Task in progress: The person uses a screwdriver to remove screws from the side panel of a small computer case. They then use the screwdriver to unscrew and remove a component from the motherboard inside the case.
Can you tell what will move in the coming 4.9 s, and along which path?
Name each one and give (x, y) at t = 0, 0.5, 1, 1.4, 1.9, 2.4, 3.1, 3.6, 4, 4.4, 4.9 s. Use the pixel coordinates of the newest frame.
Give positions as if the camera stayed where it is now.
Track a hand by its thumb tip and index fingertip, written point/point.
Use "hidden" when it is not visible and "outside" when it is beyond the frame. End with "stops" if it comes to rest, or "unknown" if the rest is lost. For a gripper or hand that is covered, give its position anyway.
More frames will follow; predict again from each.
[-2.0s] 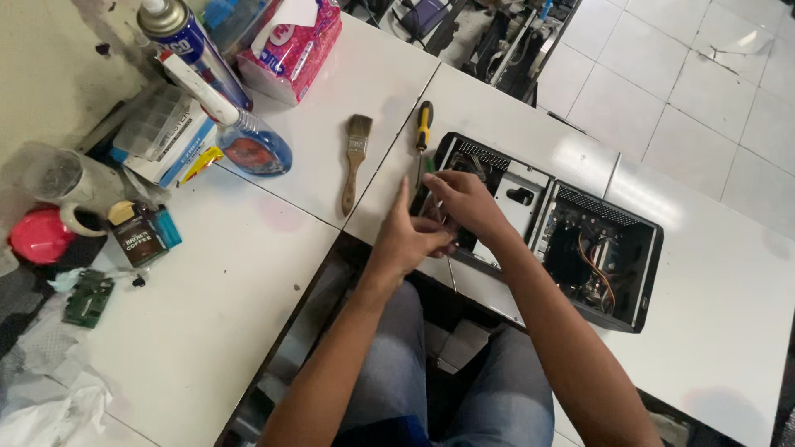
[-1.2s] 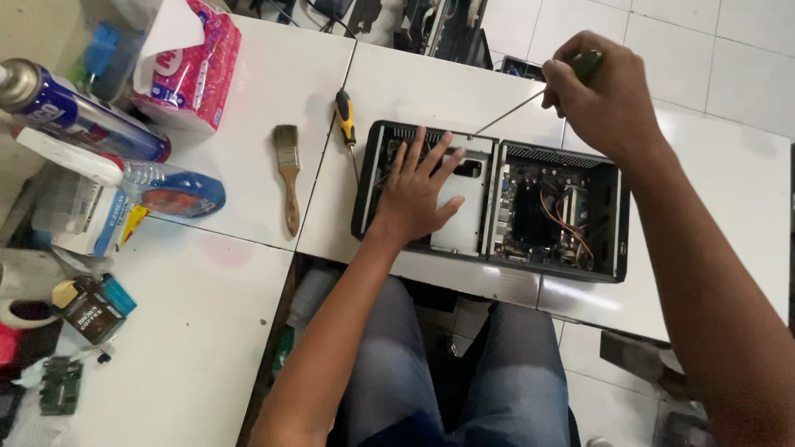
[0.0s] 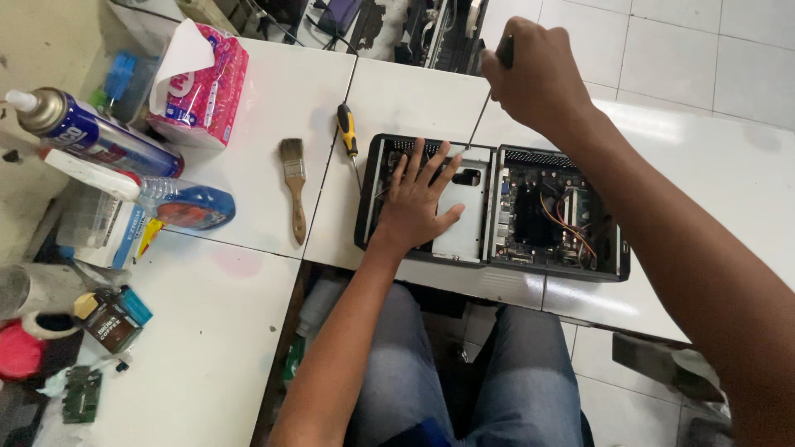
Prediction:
long green-handled screwdriver: (489, 93) (475, 61) (434, 133) (410, 128) stops
yellow and black screwdriver: (349, 142) (349, 142) (349, 142) (336, 141) (431, 68) (502, 99) (501, 97) (499, 99) (490, 101) (493, 106) (491, 110)
left hand: (461, 206)/(461, 156) (463, 205)/(461, 155) (464, 207)/(458, 158) (458, 223)/(455, 178) (461, 209)/(459, 159) stops
right hand: (488, 51)/(504, 67) (463, 79)/(467, 66) (398, 109)/(399, 103) (332, 146)/(349, 130) (424, 65)/(429, 53) (497, 101)/(518, 68) (498, 98)/(514, 66) (499, 99)/(517, 86) (485, 85)/(496, 86) (491, 87)/(495, 91) (496, 96)/(514, 93)

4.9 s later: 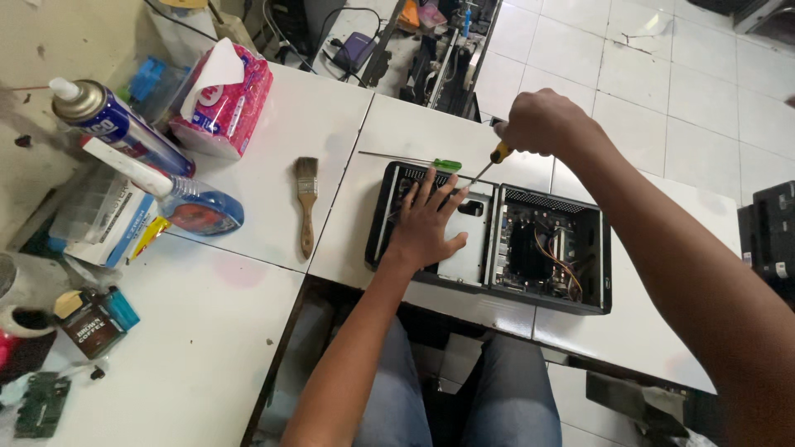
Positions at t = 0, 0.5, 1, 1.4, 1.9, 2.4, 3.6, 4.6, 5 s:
long green-handled screwdriver: (420, 160) (420, 160) (420, 160) (420, 160) (420, 160) (420, 160) (544, 244) (533, 257) (529, 255)
yellow and black screwdriver: (501, 151) (486, 154) (493, 158) (509, 158) (489, 151) (458, 156) (450, 120) hidden hidden
left hand: (463, 237)/(467, 190) (464, 238)/(468, 189) (468, 239)/(469, 191) (468, 239)/(468, 191) (467, 240)/(468, 191) (463, 245)/(465, 197) (469, 253)/(466, 197) stops
right hand: (505, 140)/(519, 139) (489, 145)/(484, 147) (493, 156)/(506, 161) (514, 151)/(514, 157) (492, 158)/(485, 152) (468, 166)/(464, 150) (552, 253)/(562, 236) (542, 272)/(543, 255) (539, 267)/(536, 251)

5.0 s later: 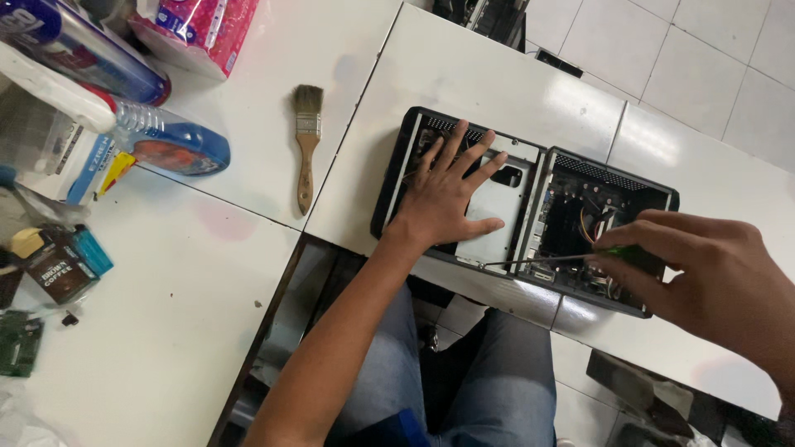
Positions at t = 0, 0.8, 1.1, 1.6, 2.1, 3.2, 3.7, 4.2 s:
long green-handled screwdriver: (586, 256) (545, 274) (544, 268) (536, 268) (556, 276) (521, 273) (496, 283) outside
left hand: (499, 224)/(506, 154) (499, 224)/(507, 156) (501, 224)/(508, 154) (502, 223)/(509, 154) (504, 221)/(511, 153) (506, 221)/(511, 157) (502, 219)/(507, 155) (562, 319)/(591, 273)
right hand: (593, 269)/(594, 247) (552, 304)/(565, 297) (577, 298)/(566, 292) (602, 295)/(565, 289) (616, 293)/(579, 282) (568, 304)/(535, 279) (543, 287)/(529, 285) outside

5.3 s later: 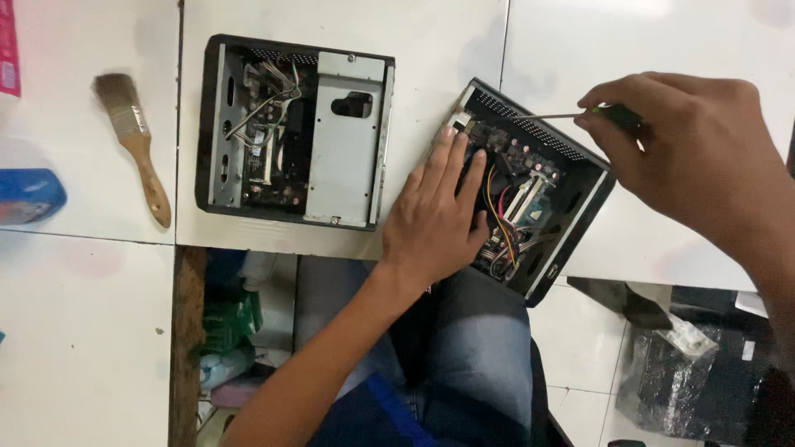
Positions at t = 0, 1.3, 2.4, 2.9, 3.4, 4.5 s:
long green-handled screwdriver: (581, 115) (579, 83) (564, 75) (539, 92) (507, 93) (522, 88)
left hand: (481, 210)/(483, 150) (478, 212)/(481, 161) (477, 211)/(481, 163) (482, 212)/(484, 161) (479, 210)/(486, 164) (483, 208)/(481, 176)
right hand: (584, 121)/(587, 109) (578, 64)/(620, 81) (564, 64)/(631, 74) (547, 87)/(599, 76) (538, 82)/(545, 84) (512, 52)/(584, 86)

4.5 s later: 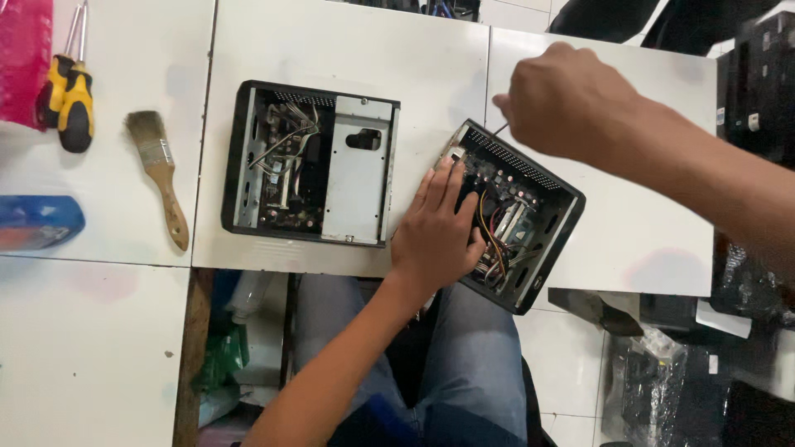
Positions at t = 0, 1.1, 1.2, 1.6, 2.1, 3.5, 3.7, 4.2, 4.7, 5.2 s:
long green-handled screwdriver: (503, 128) (500, 131) (500, 130) (503, 131) (513, 129) (511, 132) (581, 69) hidden hidden hidden
open black mini computer case with exposed motherboard and orange wires: (496, 216) (494, 216) (494, 215) (494, 215) (494, 216) (499, 212) (493, 212) (482, 212) (456, 195) (456, 195)
left hand: (474, 229)/(471, 201) (472, 226)/(471, 200) (472, 226)/(471, 200) (471, 225)/(471, 201) (474, 223)/(470, 194) (471, 220)/(470, 197) (461, 218)/(467, 188) (438, 214)/(450, 195) (157, 138)/(130, 108) (141, 154)/(128, 129)
right hand: (494, 99)/(553, 127) (530, 125)/(532, 134) (525, 120)/(530, 131) (510, 117)/(532, 127) (517, 129)/(530, 134) (513, 134)/(529, 135) (594, 69)/(605, 68) (513, 134)/(507, 119) (168, 113)/(145, 102) (146, 95)/(103, 80)

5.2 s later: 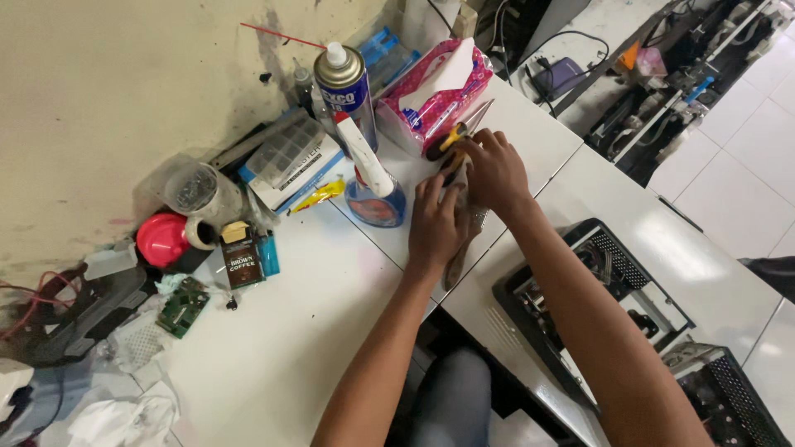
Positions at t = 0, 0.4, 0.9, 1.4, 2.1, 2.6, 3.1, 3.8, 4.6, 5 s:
yellow and black screwdriver: (452, 137) (452, 137) (448, 142) (463, 118) (723, 229) outside outside outside (787, 391) outside
open black mini computer case with exposed motherboard and orange wires: (720, 410) (720, 410) (720, 410) (720, 410) (720, 410) (720, 410) (698, 443) stops
left hand: (454, 206)/(461, 187) (461, 208)/(466, 195) (460, 211)/(466, 190) (463, 212)/(467, 188) (467, 215)/(476, 191) (571, 277)/(590, 265) (679, 359)/(703, 340) stops
right hand: (470, 167)/(459, 146) (471, 158)/(461, 149) (449, 148)/(437, 134) (457, 128)/(457, 93) (730, 212)/(765, 189) outside outside (793, 397)/(791, 386) (764, 391)/(768, 383) (761, 385)/(794, 402)

